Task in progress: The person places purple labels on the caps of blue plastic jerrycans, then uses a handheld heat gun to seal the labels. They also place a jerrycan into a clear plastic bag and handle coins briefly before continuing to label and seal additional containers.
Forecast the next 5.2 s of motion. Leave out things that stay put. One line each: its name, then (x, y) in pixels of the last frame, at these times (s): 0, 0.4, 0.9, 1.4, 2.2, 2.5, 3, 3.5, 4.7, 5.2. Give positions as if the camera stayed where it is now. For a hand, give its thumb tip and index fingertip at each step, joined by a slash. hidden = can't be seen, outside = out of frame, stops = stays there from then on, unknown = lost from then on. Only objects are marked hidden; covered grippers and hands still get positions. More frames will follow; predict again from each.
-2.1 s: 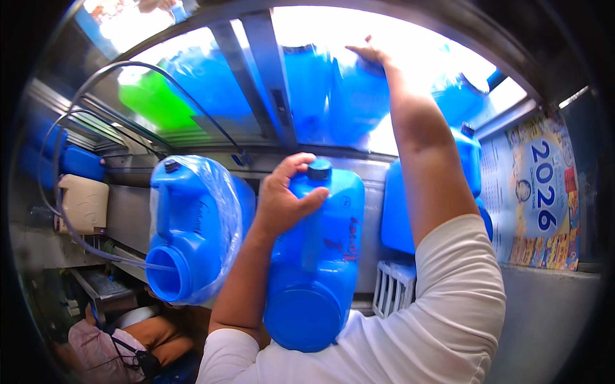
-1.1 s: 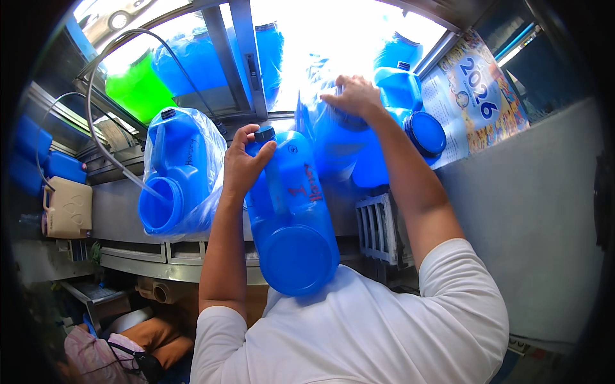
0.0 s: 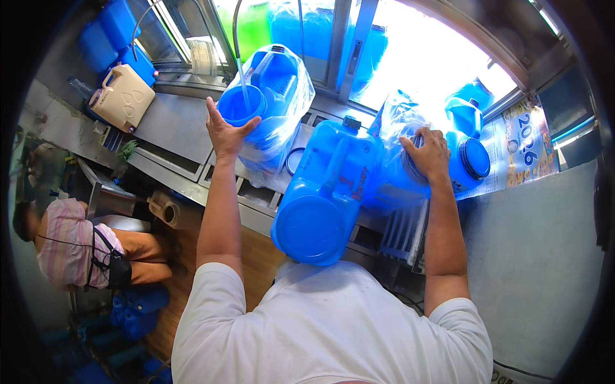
round translucent blue water jug: hidden hidden hidden (408, 78) (388, 55) (388, 54) (377, 33) (380, 31) (373, 47) (177, 179)
left hand: (260, 119)/(207, 99) (268, 116)/(213, 100) (258, 122)/(203, 110) (254, 128)/(200, 115) (259, 122)/(205, 108) (261, 120)/(207, 106) (358, 69)/(331, 21) (365, 69)/(350, 39) (352, 33)/(332, 5) unknown
right hand: (403, 139)/(420, 136) (419, 119)/(439, 113) (419, 58)/(428, 51) (417, 36)/(429, 29) (386, 36)/(398, 20) (383, 41)/(393, 21) (357, 51)/(357, 28) (356, 61)/(361, 33) (406, 146)/(418, 144) (423, 137)/(447, 122)

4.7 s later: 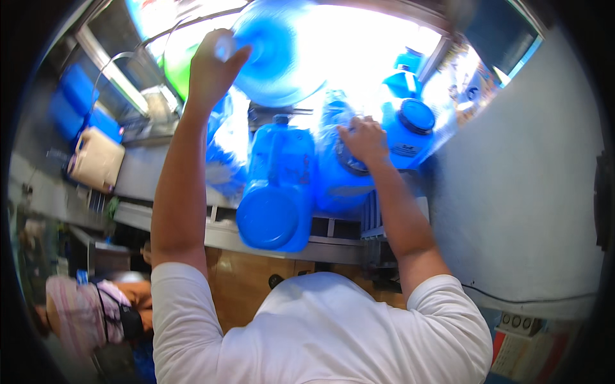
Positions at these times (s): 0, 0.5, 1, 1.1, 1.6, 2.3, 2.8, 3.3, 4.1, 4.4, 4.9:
round translucent blue water jug: (276, 53) (149, 213) (119, 303) (134, 304) (195, 273) (193, 256) stops
right hand: (341, 128)/(355, 123) (357, 115)/(376, 94) (304, 149)/(320, 131) (292, 157)/(311, 140) (304, 168)/(317, 155) (270, 191)/(289, 173) (272, 187)/(281, 169) (393, 254)/(395, 252) (397, 258)/(397, 258) (392, 265)/(394, 261) (391, 268)/(393, 264)

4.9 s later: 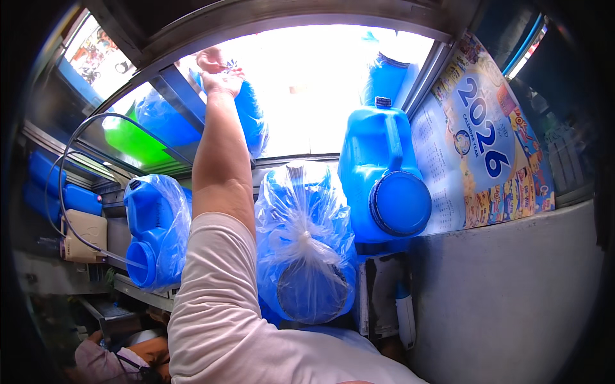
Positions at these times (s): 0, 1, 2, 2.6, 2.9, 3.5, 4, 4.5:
handful of coins: (229, 71) hidden (134, 360) (101, 305) (92, 285) (92, 270) (84, 275) hidden
purple seal label: hidden hidden (176, 332) (162, 297) (167, 293) (168, 295) (166, 292) (177, 345)
left hand: (207, 65)/(226, 58) (182, 142)/(192, 122) (125, 363)/(130, 354) (111, 309)/(110, 307) (89, 281)/(89, 281) (86, 270)/(88, 269) (83, 282)/(86, 281) (174, 344)/(174, 339)
right hand: (382, 333)/(385, 327) (391, 324)/(392, 318) (175, 330)/(176, 327) (161, 294)/(164, 293) (166, 291)/(169, 289) (167, 295)/(169, 294) (166, 292)/(168, 290) (175, 344)/(177, 341)

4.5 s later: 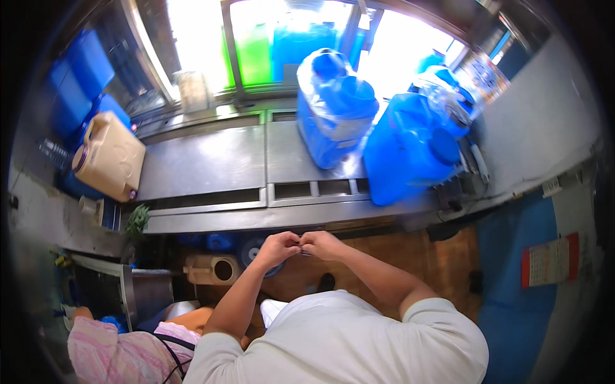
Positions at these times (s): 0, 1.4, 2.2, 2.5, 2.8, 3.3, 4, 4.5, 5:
blue jerrycan in tied clear plastic bag: (444, 104) (444, 104) (444, 104) (444, 104) (444, 104) (434, 108) (408, 89) (396, 67) (396, 63)
purple seal label: (302, 250) (356, 199) (369, 209) (368, 195) (364, 166) (368, 195) (361, 212) (360, 213) (368, 195)
metal-framed sliding window pane: hidden (347, 38) (341, 44) (356, 48) stops
left hand: (297, 251)/(297, 242) (358, 203)/(356, 206) (374, 213)/(372, 218) (372, 198)/(370, 202) (367, 171)/(365, 173) (370, 199)/(369, 202) (363, 216)/(362, 219) (364, 218)/(365, 221) (375, 206)/(375, 210)
right hand: (303, 247)/(300, 246) (393, 39)/(386, 34) (375, 29)/(369, 23) (407, 69)/(399, 56) (449, 129)/(451, 107) (447, 135)/(457, 111) (421, 89)/(423, 70) (400, 58)/(400, 44) (388, 39)/(388, 29)

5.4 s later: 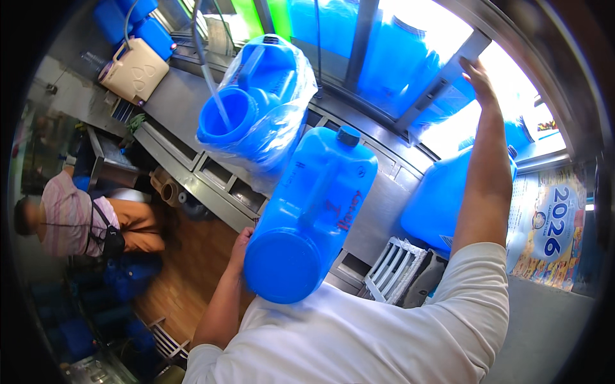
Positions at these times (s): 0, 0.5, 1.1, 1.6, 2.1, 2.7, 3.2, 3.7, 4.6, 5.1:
blue jerrycan with red handwriting: (310, 213) (310, 213) (310, 213) (310, 213) (310, 213) (310, 213) (323, 225) (353, 210) (351, 225) (351, 225)
purple seal label: (255, 221) (266, 211) (348, 96) (369, 116) hidden hidden (420, 124) stops
purple seal label: hidden hidden hidden hidden hidden hidden hidden hidden (360, 308) (334, 297)
metal-framed sliding window pane: (394, 58) (451, 100) (441, 112) (441, 112) hidden hidden hidden hidden hidden hidden
left hand: (258, 232)/(258, 236) (269, 214)/(268, 216) (346, 109)/(344, 103) (363, 117)/(362, 112) (370, 115)/(376, 105) (365, 107)/(365, 97) (274, 164)/(284, 149) (316, 151)/(322, 150) (293, 263)/(301, 254) (327, 297)/(329, 290)
right hand: (462, 57)/(463, 51) (441, 138)/(456, 127) (361, 282)/(373, 272) (331, 309)/(341, 303) (336, 325)/(345, 319) (360, 332)/(364, 331) (372, 319)/(374, 315) (377, 298)/(383, 298) (362, 313)/(373, 304) (341, 303)/(341, 298)

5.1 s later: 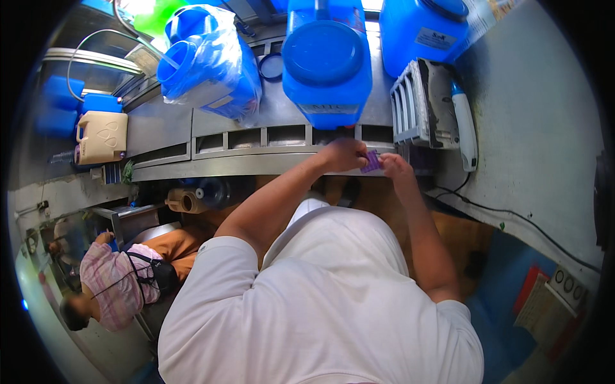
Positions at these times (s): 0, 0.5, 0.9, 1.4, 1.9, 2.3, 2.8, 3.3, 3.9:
purple seal label: (371, 161) (358, 160) (353, 153) (366, 131) (345, 138) hidden hidden hidden hidden
left hand: (363, 165)/(362, 160) (348, 160)/(347, 161) (341, 157)/(342, 157) (342, 152)/(340, 154) (345, 139)/(346, 137) (344, 138)/(345, 132) (343, 130)/(345, 129) (339, 125)/(345, 126) (337, 125)/(346, 133)
right hand: (381, 163)/(378, 160) (370, 159)/(369, 159) (362, 151)/(360, 153) (366, 132)/(367, 134) (346, 136)/(347, 129) (407, 187)/(412, 182) (425, 195)/(426, 191) (426, 191)/(425, 192) (449, 175)/(455, 176)

